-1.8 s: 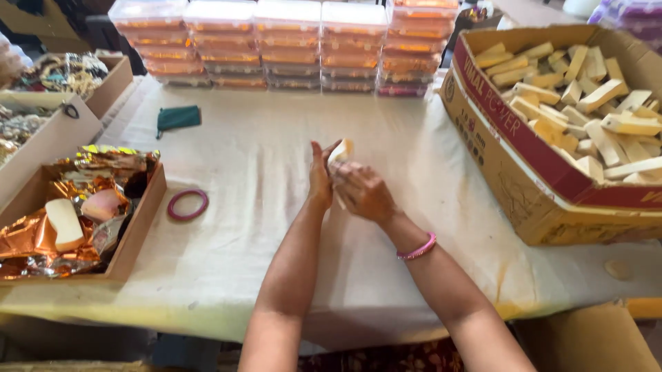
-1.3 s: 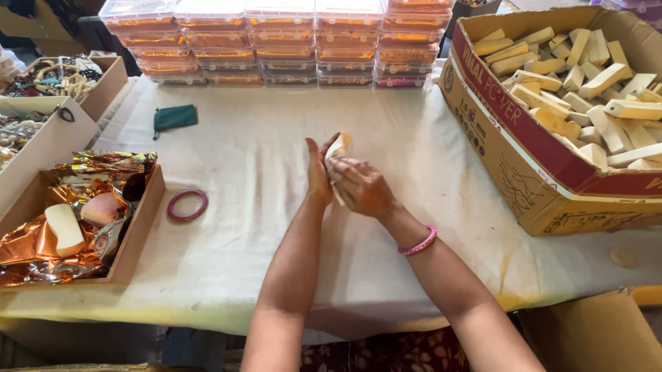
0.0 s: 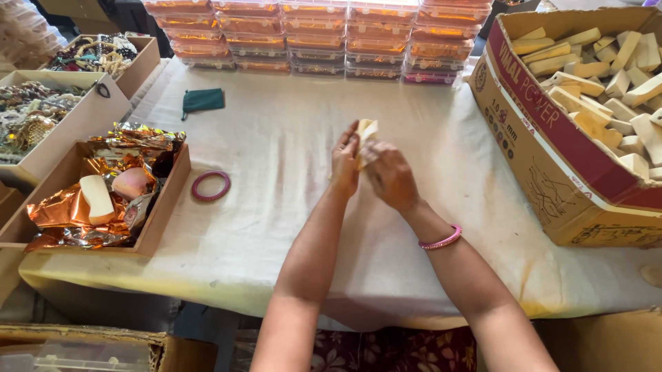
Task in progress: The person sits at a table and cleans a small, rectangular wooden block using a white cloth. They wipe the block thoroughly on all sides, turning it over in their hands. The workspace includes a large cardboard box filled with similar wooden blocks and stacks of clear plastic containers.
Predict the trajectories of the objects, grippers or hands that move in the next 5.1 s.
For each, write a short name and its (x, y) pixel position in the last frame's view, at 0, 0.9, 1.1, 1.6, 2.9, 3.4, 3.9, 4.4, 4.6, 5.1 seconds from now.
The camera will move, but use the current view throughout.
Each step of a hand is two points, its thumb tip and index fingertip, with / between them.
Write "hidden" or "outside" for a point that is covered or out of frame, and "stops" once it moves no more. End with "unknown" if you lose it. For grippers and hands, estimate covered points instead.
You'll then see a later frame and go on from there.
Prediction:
white cloth: (367, 147) (408, 148) (368, 174) (366, 143) (399, 148) (389, 148) (372, 127) (346, 146) (383, 126) (397, 156)
small wooden block: (365, 132) (387, 165) (387, 165) (387, 165) (385, 165) (376, 149) (356, 153) (352, 138) (371, 159) (396, 173)
small wooden block: hidden hidden (351, 150) (360, 167) (328, 179) (328, 179) (328, 179) (328, 179) (328, 179) (365, 175)
left hand: (356, 134)/(362, 122) (372, 153)/(364, 141) (357, 157)/(348, 142) (353, 143)/(365, 137) (374, 158)/(371, 149) (381, 149)/(371, 129) (348, 128)/(348, 120) (344, 135)/(349, 130) (364, 142)/(371, 133) (371, 181)/(364, 160)
right hand: (372, 161)/(371, 145) (408, 148)/(409, 131) (372, 168)/(375, 154) (360, 175)/(359, 163) (375, 177)/(392, 151) (383, 149)/(383, 144) (373, 158)/(377, 133) (363, 175)/(352, 159) (379, 158)/(374, 150) (394, 158)/(397, 142)

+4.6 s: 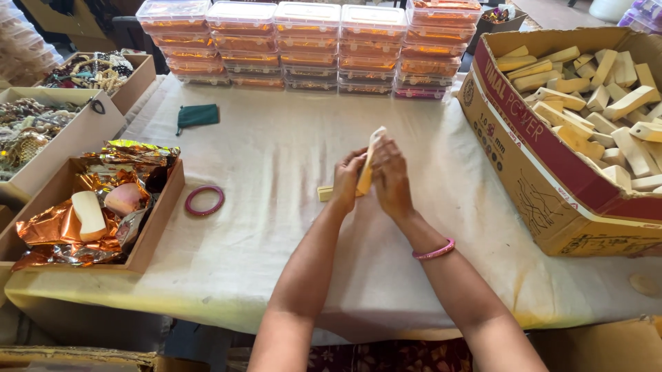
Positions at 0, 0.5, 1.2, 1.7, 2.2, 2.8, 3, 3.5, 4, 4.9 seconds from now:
white cloth: (378, 139) (392, 168) (356, 152) (391, 173) (361, 184) (403, 168) (410, 168) (396, 170) (378, 168) (366, 145)
small wooden block: (366, 172) (391, 185) (400, 182) (380, 168) (391, 174) (383, 171) (381, 170) (376, 168) (366, 154) (360, 144)
small wooden block: (327, 193) (360, 187) (354, 176) (352, 171) (347, 161) (385, 167) (387, 172) (371, 166) (357, 159) (353, 145)
left hand: (359, 155)/(366, 146) (367, 193)/(359, 173) (347, 151)/(360, 150) (342, 152)/(348, 148) (339, 153)/(346, 146) (390, 171)/(380, 146) (389, 183)/(389, 157) (375, 179)/(366, 150) (346, 153)/(345, 137) (349, 152)/(359, 141)
right hand: (374, 171)/(369, 163) (389, 170)/(391, 154) (368, 175)/(364, 152) (386, 176)/(392, 162) (354, 188)/(351, 173) (401, 159)/(402, 155) (413, 157)/(414, 154) (399, 160)/(401, 151) (372, 173)/(375, 150) (356, 177)/(356, 155)

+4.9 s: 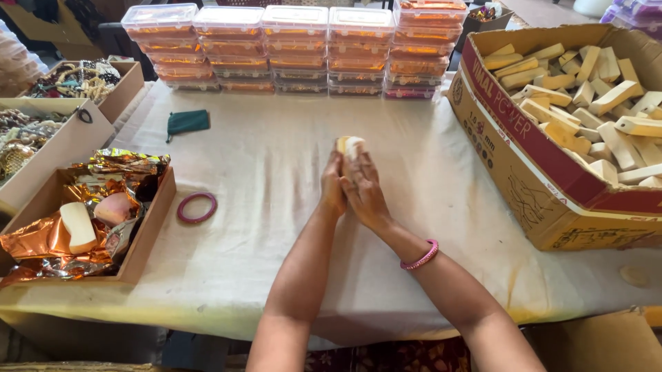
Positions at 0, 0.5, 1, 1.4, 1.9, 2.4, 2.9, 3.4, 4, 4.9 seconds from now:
white cloth: (355, 148) (375, 154) (378, 178) (359, 152) (377, 154) (325, 175) (388, 158) (355, 182) (347, 170) (350, 179)
small wooden block: (350, 147) (368, 166) (374, 169) (355, 151) (394, 164) (322, 155) (384, 158) hidden hidden hidden
small wooden block: (342, 148) (363, 165) (368, 167) (350, 150) (390, 163) (318, 153) (380, 157) (349, 158) (357, 164) (368, 172)
left hand: (339, 155)/(348, 144) (374, 170)/(371, 149) (374, 176)/(374, 155) (351, 159)/(349, 142) (390, 171)/(389, 153) (314, 154)/(324, 147) (383, 168)/(380, 147) (346, 162)/(325, 135) (348, 185)/(337, 143) (357, 191)/(340, 144)
right hand: (346, 180)/(346, 158) (386, 161)/(377, 151) (391, 164)/(380, 155) (355, 169)/(365, 148) (413, 153)/(386, 147) (332, 192)/(324, 177) (399, 157)/(384, 148) (360, 177)/(355, 161) (354, 182)/(345, 170) (349, 186)/(345, 180)

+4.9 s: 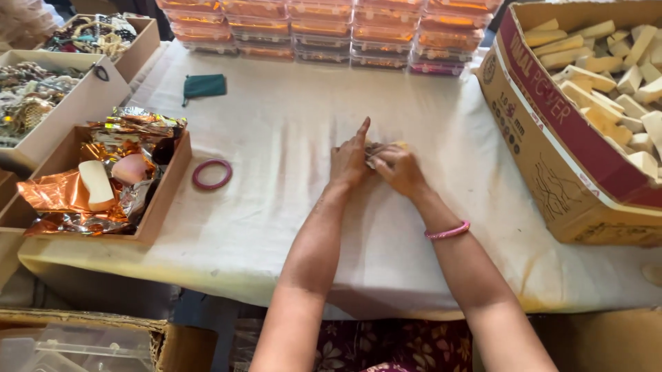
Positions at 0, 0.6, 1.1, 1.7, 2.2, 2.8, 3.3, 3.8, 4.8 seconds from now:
white cloth: (374, 155) (391, 142) (394, 145) (410, 112) (409, 116) (404, 138) (382, 149) (386, 119) (424, 124)
small wooden block: (393, 149) (379, 160) (383, 147) (395, 132) (388, 152) (378, 136) (369, 123) (377, 129) (395, 152)
left hand: (379, 169)/(366, 117) (393, 181)/(368, 124) (375, 158)/(366, 145) (385, 141)/(389, 131) (383, 132)/(398, 128) (365, 151)/(364, 132) (363, 129)/(349, 114) (370, 129)/(373, 118) (402, 148)/(403, 134)
right hand: (373, 163)/(369, 156) (390, 156)/(384, 147) (389, 157)/(390, 148) (399, 137)/(417, 110) (406, 137)/(411, 111) (390, 157)/(397, 141) (381, 158)/(384, 148) (386, 141)/(394, 116) (429, 129)/(428, 117)

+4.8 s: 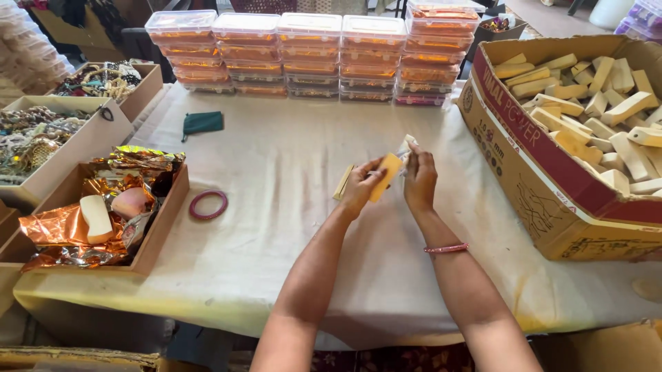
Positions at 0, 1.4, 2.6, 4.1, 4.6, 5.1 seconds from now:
white cloth: (409, 151) (372, 168) (381, 160) (388, 171) (399, 144) (369, 160)
small wooden block: (384, 177) (352, 163) (363, 178) (368, 167) (380, 183) (359, 174)
left hand: (390, 173)/(391, 161) (353, 159)/(348, 148) (362, 161)/(367, 155) (366, 161)/(354, 147) (378, 166)/(383, 153) (350, 158)/(358, 146)
right hand: (413, 155)/(411, 144) (382, 176)/(371, 163) (391, 155)/(397, 142) (382, 164)/(383, 157) (384, 165)/(399, 139) (366, 177)/(363, 165)

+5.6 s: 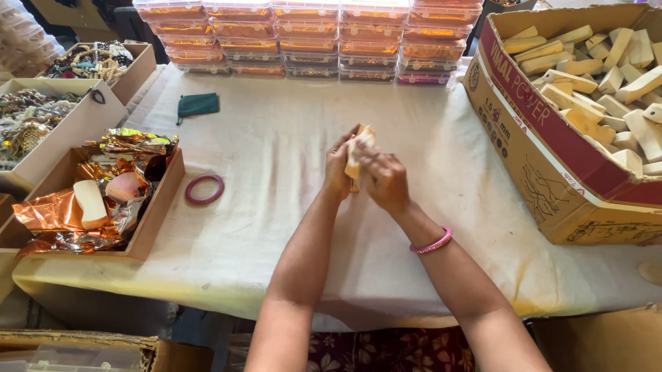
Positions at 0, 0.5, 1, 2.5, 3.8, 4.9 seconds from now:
white cloth: (361, 149) (362, 145) (362, 139) (371, 180) (376, 139) (346, 156)
small wooden block: (357, 153) (354, 152) (352, 152) (372, 146) (369, 171) (354, 137)
left hand: (349, 140)/(356, 123) (340, 140)/(350, 125) (344, 138)/(350, 129) (366, 140)/(372, 130) (371, 146)/(380, 143) (340, 135)/(354, 131)
right hand: (362, 168)/(353, 159) (358, 170)/(351, 157) (353, 165)/(351, 148) (382, 145)/(375, 152) (383, 151)/(383, 130) (350, 175)/(353, 159)

